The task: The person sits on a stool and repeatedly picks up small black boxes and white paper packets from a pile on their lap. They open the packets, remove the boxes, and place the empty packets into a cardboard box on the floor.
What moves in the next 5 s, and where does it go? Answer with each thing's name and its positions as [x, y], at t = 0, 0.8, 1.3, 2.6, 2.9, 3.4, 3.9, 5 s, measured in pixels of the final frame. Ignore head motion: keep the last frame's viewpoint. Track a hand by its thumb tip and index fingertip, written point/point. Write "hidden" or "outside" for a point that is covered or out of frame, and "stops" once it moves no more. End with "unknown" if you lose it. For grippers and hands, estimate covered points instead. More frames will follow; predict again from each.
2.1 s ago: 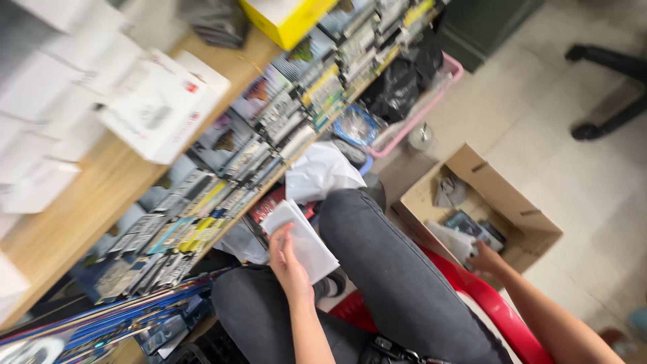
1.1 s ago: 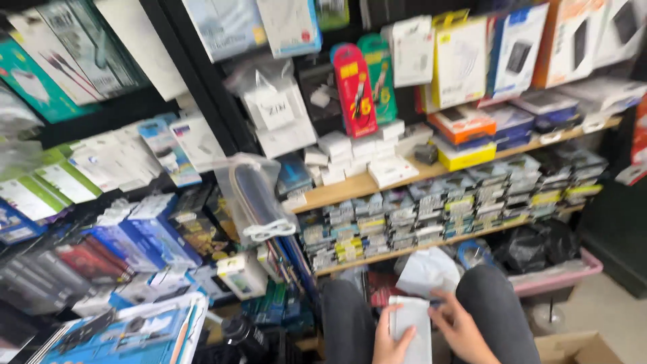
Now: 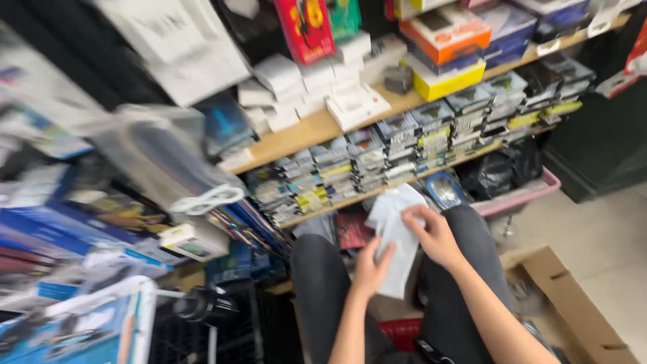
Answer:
stack of white paper packets: [389, 248] [373, 180] [375, 184] [367, 182] stops
white paper packet: [399, 253] [389, 197] [389, 195] [377, 202] stops
black screen protector with gold logo: hidden hidden [411, 173] [399, 174] stops
left hand: [395, 245]/[387, 240] [382, 187]/[378, 196] [383, 194]/[382, 200] [374, 193]/[376, 202] stops
right hand: [404, 218]/[403, 216] [410, 185]/[406, 189] [409, 178]/[410, 176] [394, 189]/[390, 176] [388, 196]/[383, 180] [410, 182]/[410, 159] [402, 185]/[399, 164] [384, 201]/[372, 189]

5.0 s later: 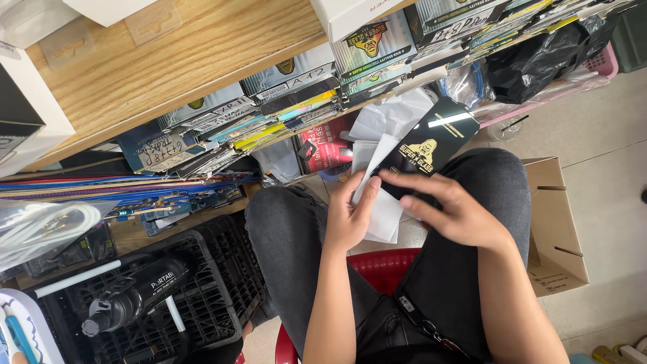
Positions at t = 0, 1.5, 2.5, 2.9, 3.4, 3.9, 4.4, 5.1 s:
stack of white paper packets: [362, 156] [358, 154] [363, 155] [370, 157] [366, 157] [369, 157] [375, 155] [374, 158]
white paper packet: [382, 202] [381, 201] [385, 204] [389, 206] [386, 205] [391, 205] [390, 209] [391, 214]
black screen protector with gold logo: [426, 148] [419, 146] [424, 149] [431, 154] [431, 151] [434, 148] [480, 128] [433, 151]
left hand: [374, 179]/[383, 188] [371, 178]/[377, 189] [376, 181]/[383, 188] [383, 182]/[389, 192] [379, 181]/[386, 189] [391, 186]/[393, 192] [380, 185]/[388, 190] [386, 189]/[391, 193]
right hand: [399, 203]/[380, 175] [416, 184]/[413, 138] [424, 176]/[427, 128] [440, 165]/[449, 120] [409, 194]/[397, 158] [436, 162]/[435, 134] [486, 139]/[491, 112] [434, 165]/[435, 144]

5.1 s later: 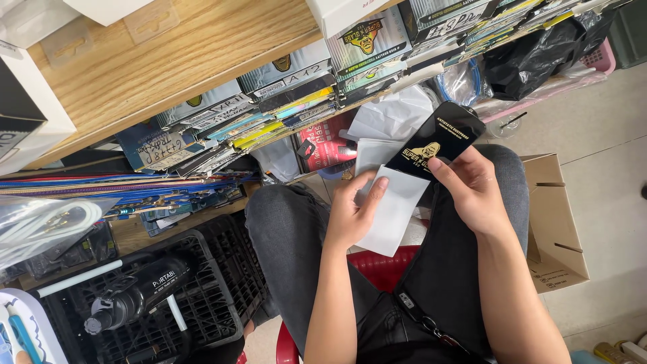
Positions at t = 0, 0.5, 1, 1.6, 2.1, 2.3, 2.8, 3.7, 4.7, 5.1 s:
stack of white paper packets: [372, 156] [370, 157] [375, 159] [398, 189] [394, 188] [392, 188] [387, 193] [364, 161] [375, 164] [378, 166]
white paper packet: [389, 210] [389, 213] [415, 195] [533, 234] [477, 240] [481, 242] hidden hidden hidden hidden
black screen protector with gold logo: [431, 148] [416, 158] hidden hidden hidden hidden hidden hidden hidden hidden
white paper packet: hidden hidden hidden hidden hidden hidden hidden [394, 181] [402, 191] [396, 203]
left hand: [384, 186]/[390, 190] [384, 185]/[389, 191] [376, 177]/[391, 173] [392, 180]/[401, 177] [388, 181]/[398, 176] [385, 179]/[395, 168] [388, 186]/[383, 172] [384, 183]/[383, 184] [394, 190]/[390, 199] [407, 192]/[394, 205]
right hand: [432, 161]/[432, 141] [426, 166]/[435, 127] [441, 173]/[446, 147] [550, 250]/[561, 240] [480, 262]/[492, 244] [481, 267]/[496, 249] [511, 146]/[507, 136] [432, 148]/[424, 140] [431, 153]/[428, 157] [413, 168]/[415, 172]

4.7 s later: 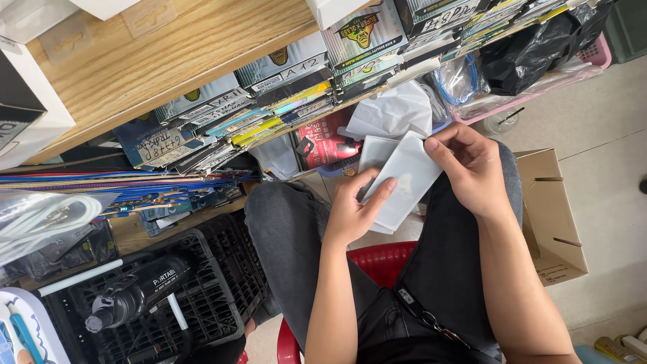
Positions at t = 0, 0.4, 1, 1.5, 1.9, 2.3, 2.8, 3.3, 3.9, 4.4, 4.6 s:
stack of white paper packets: [375, 156] [378, 157] [375, 155] [373, 154] [369, 152] [365, 150] [366, 150] [353, 148] [345, 149] [357, 148] [360, 150]
white paper packet: [402, 182] [397, 194] [397, 189] [390, 198] [388, 203] [382, 201] [383, 202] [376, 199] [373, 198] [380, 202] [383, 204]
black screen protector with gold logo: hidden hidden [435, 137] [441, 143] [416, 146] [416, 141] [419, 143] [403, 135] [394, 129] [405, 137] [410, 140]
left hand: [394, 181]/[390, 190] [407, 181]/[394, 195] [394, 180]/[383, 198] [383, 174]/[385, 191] [388, 171]/[391, 184] [381, 174]/[386, 184] [382, 173]/[387, 179] [370, 173]/[377, 173] [364, 169]/[371, 173] [374, 173]/[379, 185] [376, 174]/[381, 188]
right hand: [431, 145]/[428, 148] [413, 159]/[415, 163] [421, 150]/[427, 138] [480, 118]/[472, 106] [425, 146]/[459, 90] [399, 187]/[375, 160] [392, 201]/[368, 168] [395, 197]/[373, 158] [397, 191]/[372, 165] [437, 151]/[442, 103] [426, 153]/[438, 98]

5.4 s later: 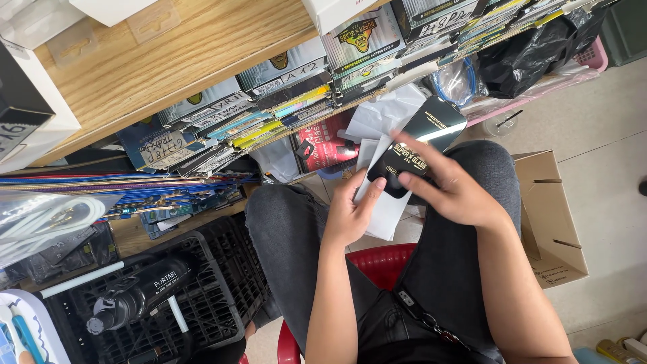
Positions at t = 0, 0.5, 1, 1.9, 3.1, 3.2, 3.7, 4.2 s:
stack of white paper packets: [367, 154] [359, 151] [351, 151] [367, 154] [364, 152] [364, 152] [355, 151] [363, 147]
white paper packet: [384, 205] [380, 204] [376, 203] [390, 218] [385, 206] [385, 206] [378, 203] [381, 200]
black screen protector with gold logo: [417, 147] [409, 140] [400, 136] [409, 159] [418, 142] [416, 144] [389, 150] hidden
left hand: [381, 177]/[387, 185] [376, 170]/[384, 179] [366, 169]/[376, 175] [373, 176]/[381, 190] [374, 176]/[380, 185] [376, 175]/[380, 185] [366, 173]/[374, 180] [363, 168]/[375, 172]
right hand: [402, 181]/[394, 136] [408, 176]/[391, 152] [397, 199]/[374, 172] [411, 163]/[406, 153] [422, 155]/[418, 145] [416, 155]/[419, 131] [405, 164]/[402, 133] [395, 178]/[396, 151]

